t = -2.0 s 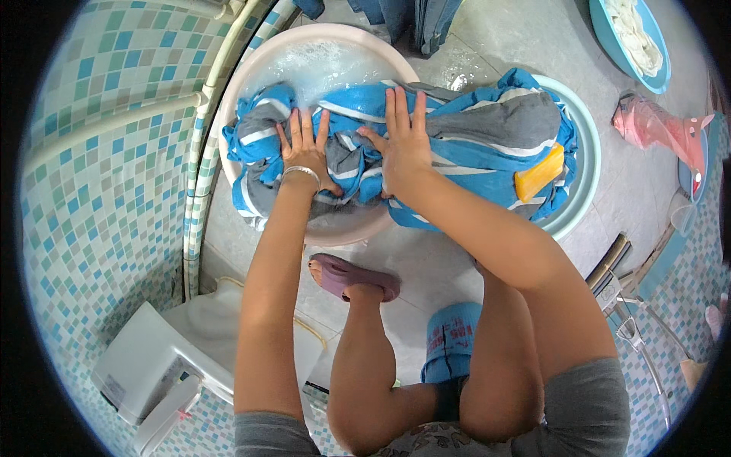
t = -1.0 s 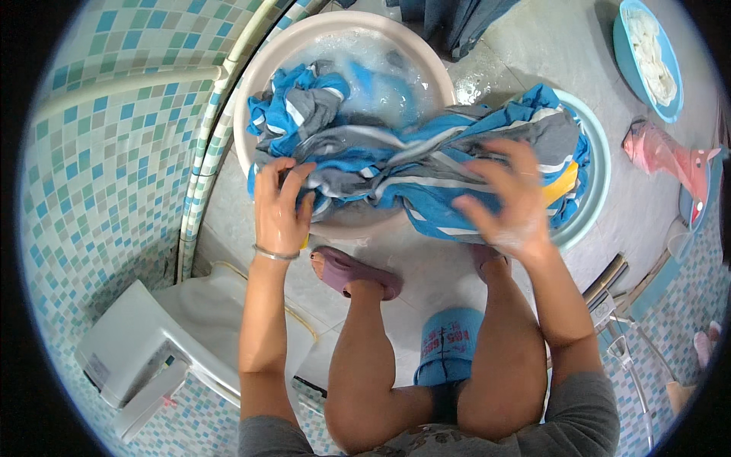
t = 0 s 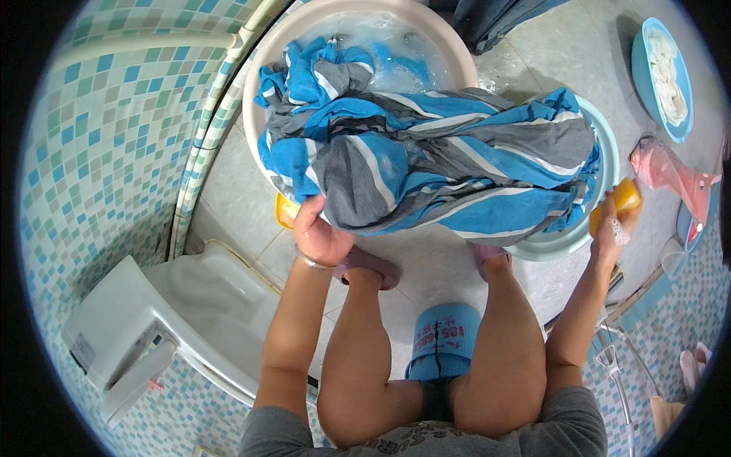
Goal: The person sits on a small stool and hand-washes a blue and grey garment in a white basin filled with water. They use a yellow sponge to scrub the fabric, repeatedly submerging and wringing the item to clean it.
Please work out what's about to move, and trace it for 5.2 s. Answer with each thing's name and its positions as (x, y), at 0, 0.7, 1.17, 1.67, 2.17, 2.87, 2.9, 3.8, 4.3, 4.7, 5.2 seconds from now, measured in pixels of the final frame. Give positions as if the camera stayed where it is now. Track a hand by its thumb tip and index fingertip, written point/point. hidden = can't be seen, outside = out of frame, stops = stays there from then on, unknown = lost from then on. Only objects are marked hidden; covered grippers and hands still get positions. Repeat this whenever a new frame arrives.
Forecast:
blue and grey striped fabric: (411, 149) (431, 141) (425, 141) (409, 140) (415, 127) (425, 143) (426, 142) (388, 131) (383, 119) (373, 117) (372, 120)
yellow soap bar: (614, 206) (326, 166) (345, 174) hidden hidden (395, 174) (396, 171) (383, 141) (378, 128) (394, 122) (394, 170)
left hand: (310, 194)/(334, 163) (289, 187)/(335, 142) (311, 180)/(328, 154) (339, 130)/(370, 117) (341, 112)/(379, 102) (352, 154)/(383, 138) (358, 156)/(387, 140) (367, 111)/(382, 109) (387, 143)/(396, 133) (401, 134)/(390, 126) (383, 142)/(390, 144)
right hand: (608, 201)/(628, 180) (312, 198)/(325, 152) (371, 113)/(381, 95) (392, 155)/(401, 156) (370, 179)/(368, 148) (380, 120)/(381, 91) (386, 106)/(385, 84) (362, 173)/(364, 163) (397, 125)/(403, 124) (420, 102)/(420, 98) (414, 95)/(408, 100)

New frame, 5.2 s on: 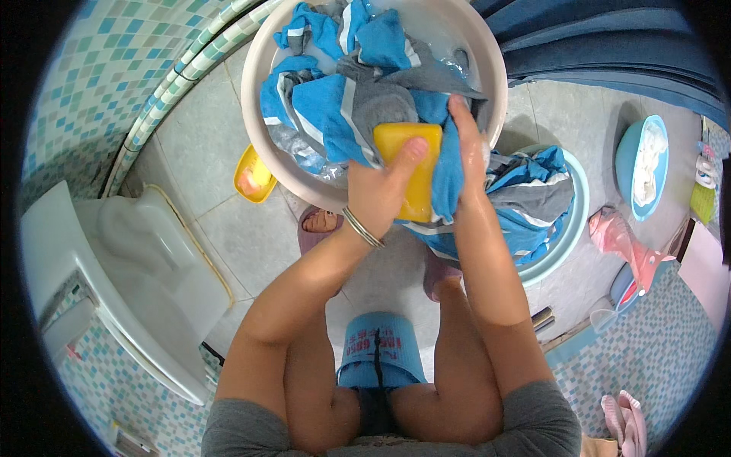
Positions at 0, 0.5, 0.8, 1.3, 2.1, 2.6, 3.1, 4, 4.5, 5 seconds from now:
blue and grey striped fabric: (400, 109) (412, 126) (416, 121) (416, 139) (412, 132) (415, 120) (404, 125) (402, 133) (401, 132) (392, 135)
yellow soap bar: (409, 169) (370, 151) (409, 164) (536, 222) stops
left hand: (419, 136)/(411, 141) (315, 128)/(355, 122) (350, 134)/(387, 125) (332, 161)/(309, 164) (331, 135)/(354, 91) (470, 211)/(473, 177) (436, 194)/(425, 176) (404, 137)/(390, 134) (467, 211)/(441, 195) (444, 181)/(427, 178)
right hand: (451, 102)/(434, 104) (447, 177)/(492, 131) (402, 197)/(432, 123) (523, 225)/(558, 203) (451, 130)/(431, 124) (459, 144)/(434, 126) (423, 158)/(406, 156) (425, 155)/(402, 154) (450, 142)/(430, 152) (442, 163)/(419, 161)

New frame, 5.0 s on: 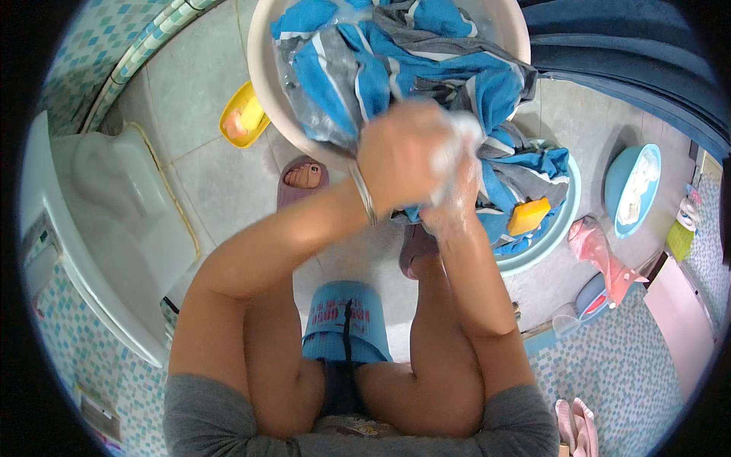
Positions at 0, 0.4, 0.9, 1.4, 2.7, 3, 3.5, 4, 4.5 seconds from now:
blue and grey striped fabric: (417, 91) (418, 97) (422, 99) (416, 82) (423, 97) (420, 94) (426, 88) (427, 82) (443, 85)
left hand: (467, 149)/(449, 143) (445, 97)/(425, 92) (371, 97)/(380, 48) (305, 40)/(302, 7) (321, 97)/(356, 93) (360, 85)/(377, 75) (444, 104)/(420, 94) (446, 102)/(413, 79) (486, 128)/(459, 120)
right hand: (460, 133)/(435, 127) (462, 100)/(436, 94) (476, 107)/(510, 104) (424, 128)/(427, 112) (346, 224)/(370, 196) (440, 61)/(471, 50) (434, 95)/(417, 100) (437, 85)/(411, 86) (460, 111)/(437, 96)

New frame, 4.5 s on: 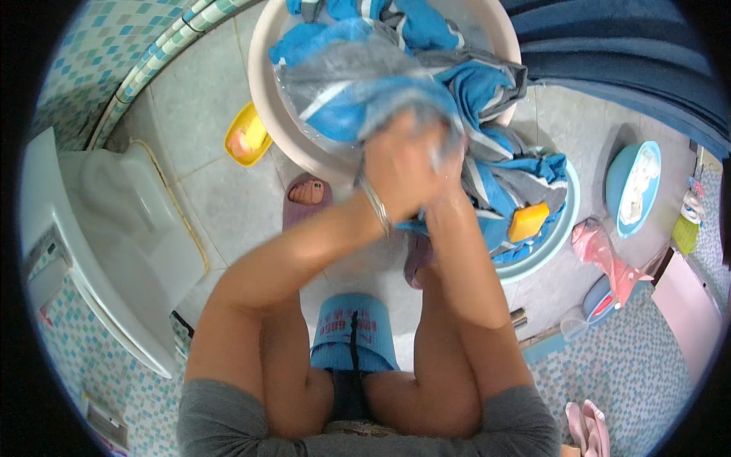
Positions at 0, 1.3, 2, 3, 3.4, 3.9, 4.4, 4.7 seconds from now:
blue and grey striped fabric: (417, 103) (402, 108) (408, 105) (396, 121) (393, 114) (406, 108) (400, 123) (398, 115)
left hand: (460, 141)/(434, 136) (404, 187)/(409, 159) (406, 119)/(396, 97) (333, 112)/(339, 91) (386, 93)/(372, 79) (448, 156)/(445, 134) (338, 103)/(301, 76) (365, 160)/(328, 102)
right hand: (437, 125)/(414, 114) (440, 92)/(420, 86) (419, 108)/(415, 97) (451, 98)/(426, 92) (408, 107)/(385, 102) (441, 107)/(417, 99) (485, 97)/(472, 82) (378, 155)/(410, 140)

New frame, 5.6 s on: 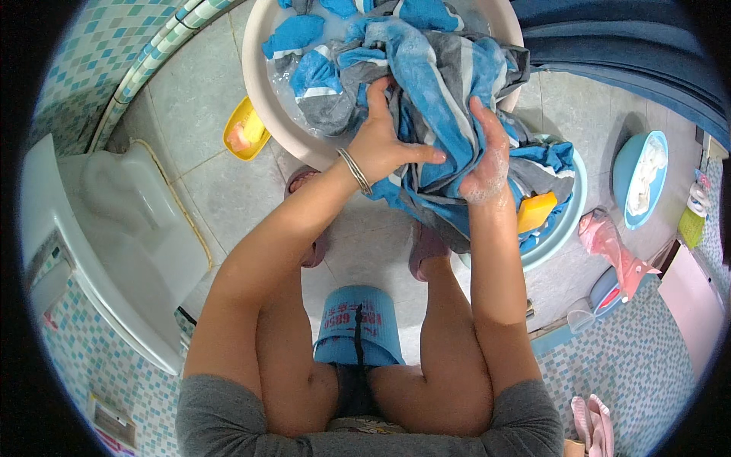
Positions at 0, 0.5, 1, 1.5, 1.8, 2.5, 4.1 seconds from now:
blue and grey striped fabric: (423, 109) (428, 100) (432, 87) (428, 92) (423, 105) (431, 99) (420, 99)
left hand: (438, 149)/(392, 80) (430, 96)/(434, 59) (485, 134)/(476, 95) (477, 117)/(457, 97) (386, 82)/(363, 78) (520, 140)/(504, 126) (403, 105)/(393, 67)
right hand: (477, 99)/(443, 91) (464, 110)/(444, 97) (478, 112)/(457, 100) (466, 112)/(452, 103) (492, 106)/(505, 85) (495, 98)/(480, 94) (457, 99)/(445, 91)

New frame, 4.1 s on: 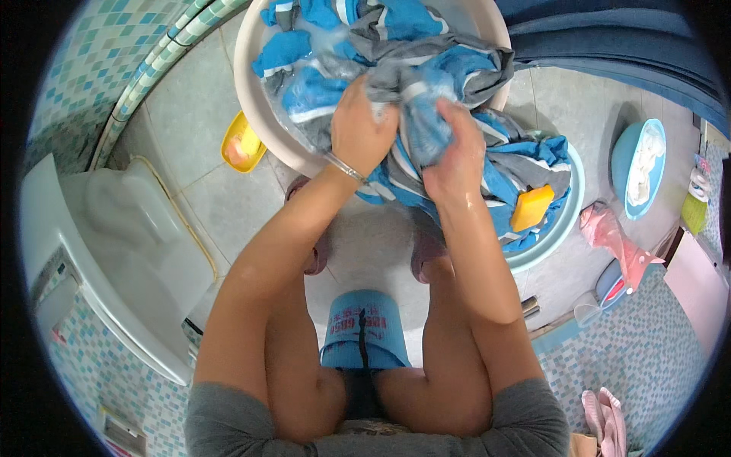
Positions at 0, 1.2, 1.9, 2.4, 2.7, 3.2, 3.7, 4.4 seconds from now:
blue and grey striped fabric: (411, 103) (423, 106) (425, 105) (434, 99) (432, 113) (458, 111) (440, 104) (442, 111)
left hand: (396, 110)/(383, 72) (348, 137)/(366, 85) (425, 112)/(411, 80) (428, 131)/(450, 99) (409, 136)/(384, 106) (466, 122)/(465, 112) (534, 171)/(522, 155) (421, 127)/(416, 114)
right hand: (448, 100)/(437, 93) (384, 173)/(390, 170) (428, 112)/(411, 110) (461, 101)/(483, 69) (556, 130)/(545, 102) (545, 107)/(510, 90) (507, 113)/(488, 107) (572, 141)/(548, 109)

